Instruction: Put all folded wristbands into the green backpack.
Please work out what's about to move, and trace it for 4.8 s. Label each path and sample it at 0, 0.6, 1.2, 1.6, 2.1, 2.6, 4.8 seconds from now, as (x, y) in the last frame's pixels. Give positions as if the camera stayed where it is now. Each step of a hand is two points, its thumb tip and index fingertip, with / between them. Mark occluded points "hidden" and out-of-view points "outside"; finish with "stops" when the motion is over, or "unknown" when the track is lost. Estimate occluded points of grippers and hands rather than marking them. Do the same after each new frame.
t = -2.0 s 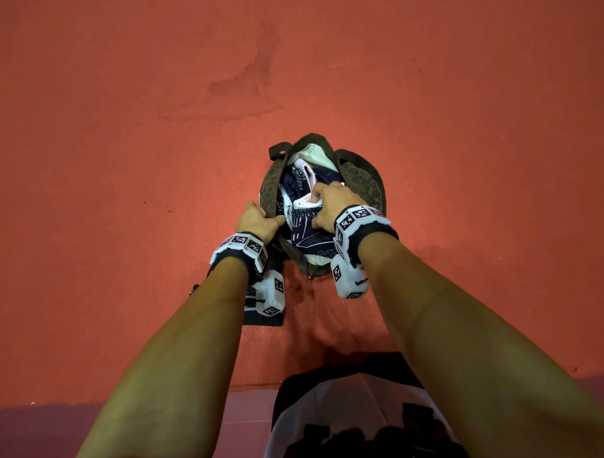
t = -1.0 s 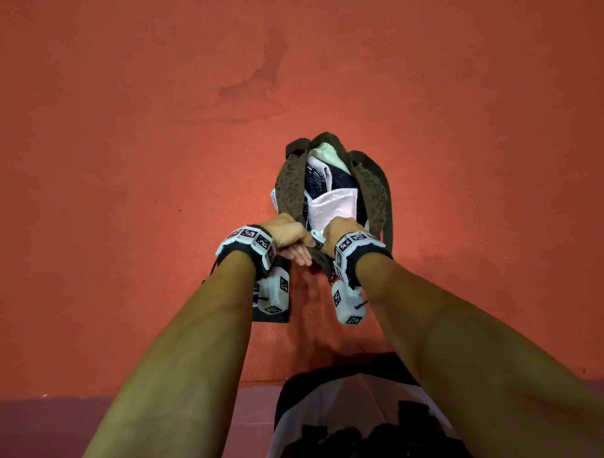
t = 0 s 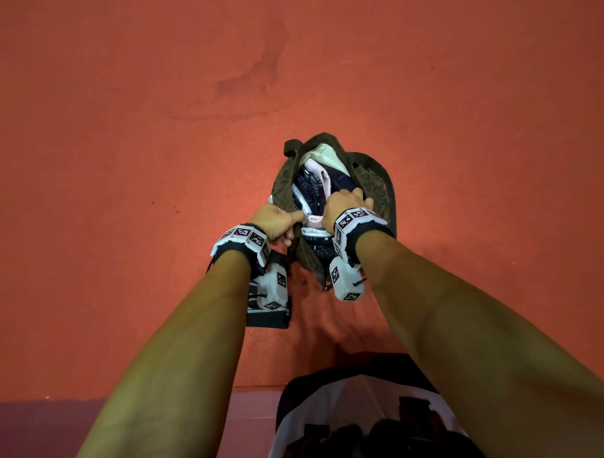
green leopard-print backpack: (332, 203) (334, 210) (335, 211) (342, 207) (362, 210) (342, 228) (343, 224)
thick stack of black striped wristbands: (264, 310) (264, 310) (264, 310) (264, 310) (264, 310) (264, 310) (259, 285)
navy, pink and white wristband stack: (317, 231) (344, 253) stops
left hand: (306, 219)/(295, 233) (300, 214)/(295, 210) (302, 207)/(296, 210) (305, 200)/(305, 202) (311, 204)/(308, 205) (296, 230)/(291, 232) (253, 260)/(252, 271)
right hand: (319, 217)/(333, 211) (335, 205)/(339, 208) (364, 207)/(361, 206) (379, 187)/(377, 189) (410, 183)/(413, 193) (377, 220)/(390, 214) (278, 269)/(292, 266)

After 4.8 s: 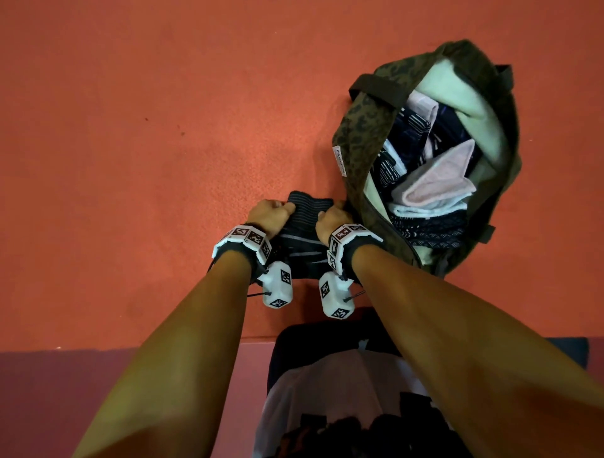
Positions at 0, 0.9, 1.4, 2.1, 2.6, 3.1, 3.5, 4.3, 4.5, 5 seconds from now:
thick stack of black striped wristbands: (304, 234) (309, 249) (307, 250) (300, 240) (294, 205) (390, 152) (440, 134) (431, 157) (426, 159) (423, 158)
left hand: (295, 203)/(294, 217) (300, 237)/(295, 226) (301, 246)/(303, 232) (296, 242)/(295, 220) (282, 209)/(291, 189) (373, 154)/(367, 120) (423, 134)/(409, 108) (425, 166)/(412, 138) (418, 167)/(409, 143) (416, 165)/(409, 138)
right hand: (324, 215)/(337, 210) (328, 234)/(337, 222) (317, 241)/(338, 237) (309, 237)/(321, 228) (292, 198)/(309, 189) (399, 137)/(403, 129) (456, 121)/(453, 114) (454, 154)/(461, 128) (447, 161)/(452, 136) (444, 162)/(454, 140)

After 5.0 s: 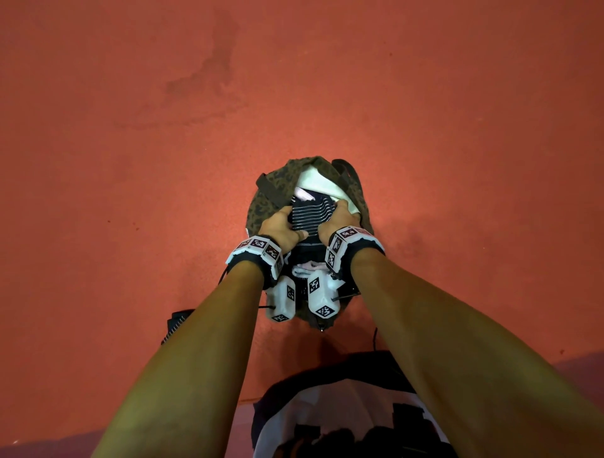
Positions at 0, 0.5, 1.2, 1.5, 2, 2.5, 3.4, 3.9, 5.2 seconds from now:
small black striped wristband bundle: (176, 324) (176, 324) (176, 324) (176, 324) (175, 339) (176, 335) (179, 325) (188, 293) (305, 275)
left hand: (304, 230)/(299, 210) (295, 227)/(285, 204) (221, 264)/(228, 242) (182, 303)/(189, 282) (173, 327)/(173, 310) (175, 332)/(168, 320) (185, 322)/(183, 320) (190, 287)/(198, 282) (263, 266)/(264, 255)
right hand: (324, 226)/(334, 208) (316, 219)/(309, 191) (244, 261)/(232, 248) (209, 298)/(204, 284) (203, 332)/(210, 314) (207, 318)/(210, 294) (204, 314)/(211, 295) (199, 277)/(218, 258) (329, 254)/(330, 232)

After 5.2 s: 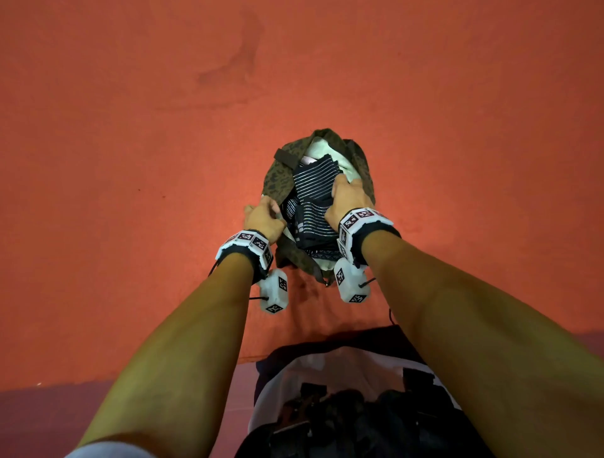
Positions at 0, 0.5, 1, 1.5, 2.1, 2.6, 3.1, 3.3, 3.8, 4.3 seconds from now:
green leopard-print backpack: (319, 203) (318, 204) (317, 205) (328, 194) (325, 197) (324, 197) (324, 196) (327, 194) (327, 199) (327, 202)
thick stack of black striped wristbands: (317, 181) (316, 179) (321, 188) (337, 191) (329, 186) (329, 181) (324, 172) (324, 169) (336, 171) (336, 171)
small black striped wristband bundle: (314, 221) (311, 230) (307, 234) (313, 221) (329, 229) stops
left hand: (276, 224)/(277, 214) (286, 232)/(281, 239) (292, 240)/(285, 240) (299, 233)/(299, 231) (323, 227)/(313, 229) (322, 213)/(306, 214) (306, 186)/(297, 190) (310, 185)/(299, 187) (324, 196)/(316, 199) (321, 197)/(314, 199)
right hand: (336, 210)/(338, 191) (320, 214)/(324, 206) (313, 242)/(321, 231) (316, 233)/(321, 226) (329, 196)/(334, 208) (339, 201)/(338, 179) (316, 204)/(326, 180) (317, 205)/(322, 183) (357, 181)/(364, 179) (366, 203)/(371, 204)

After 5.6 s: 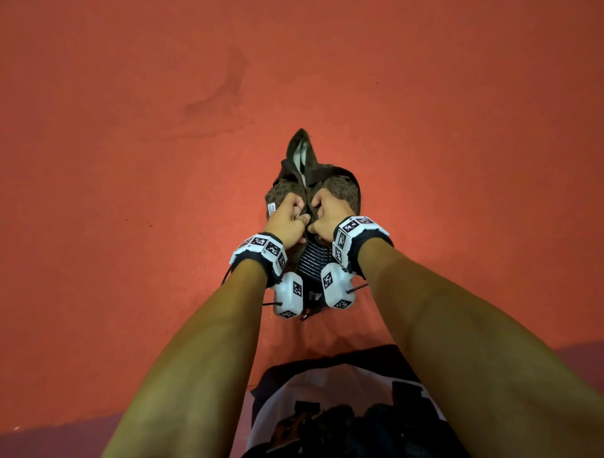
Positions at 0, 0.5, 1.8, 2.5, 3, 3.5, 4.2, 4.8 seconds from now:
left hand: (303, 215)/(303, 211) (313, 225)/(307, 219) (303, 248)/(293, 243) (298, 244)/(295, 234) (299, 240)/(297, 232) (293, 243)/(299, 236) (272, 266)/(282, 244) (290, 317)/(291, 312)
right hand: (314, 227)/(314, 208) (319, 239)/(340, 230) (314, 255)/(334, 244) (302, 238)/(315, 230) (306, 236)/(309, 232) (299, 255)/(300, 237) (294, 267)/(283, 267) (294, 277)/(276, 265)

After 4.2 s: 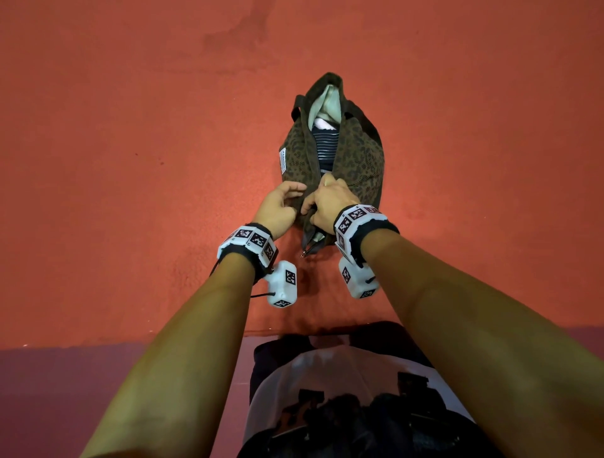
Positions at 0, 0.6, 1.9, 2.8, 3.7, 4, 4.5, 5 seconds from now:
left hand: (291, 213)/(303, 191) (304, 266)/(306, 260) (313, 242)/(315, 238) (310, 240)/(308, 241) (322, 226)/(309, 241) (327, 237)/(310, 245) (329, 235)/(317, 242) (321, 218)/(302, 220)
right hand: (314, 215)/(302, 215) (313, 225)/(296, 211) (316, 236)/(314, 227) (313, 219)/(315, 218) (322, 211)/(320, 212) (321, 212)/(320, 213) (326, 205)/(326, 205) (323, 218)/(324, 213)

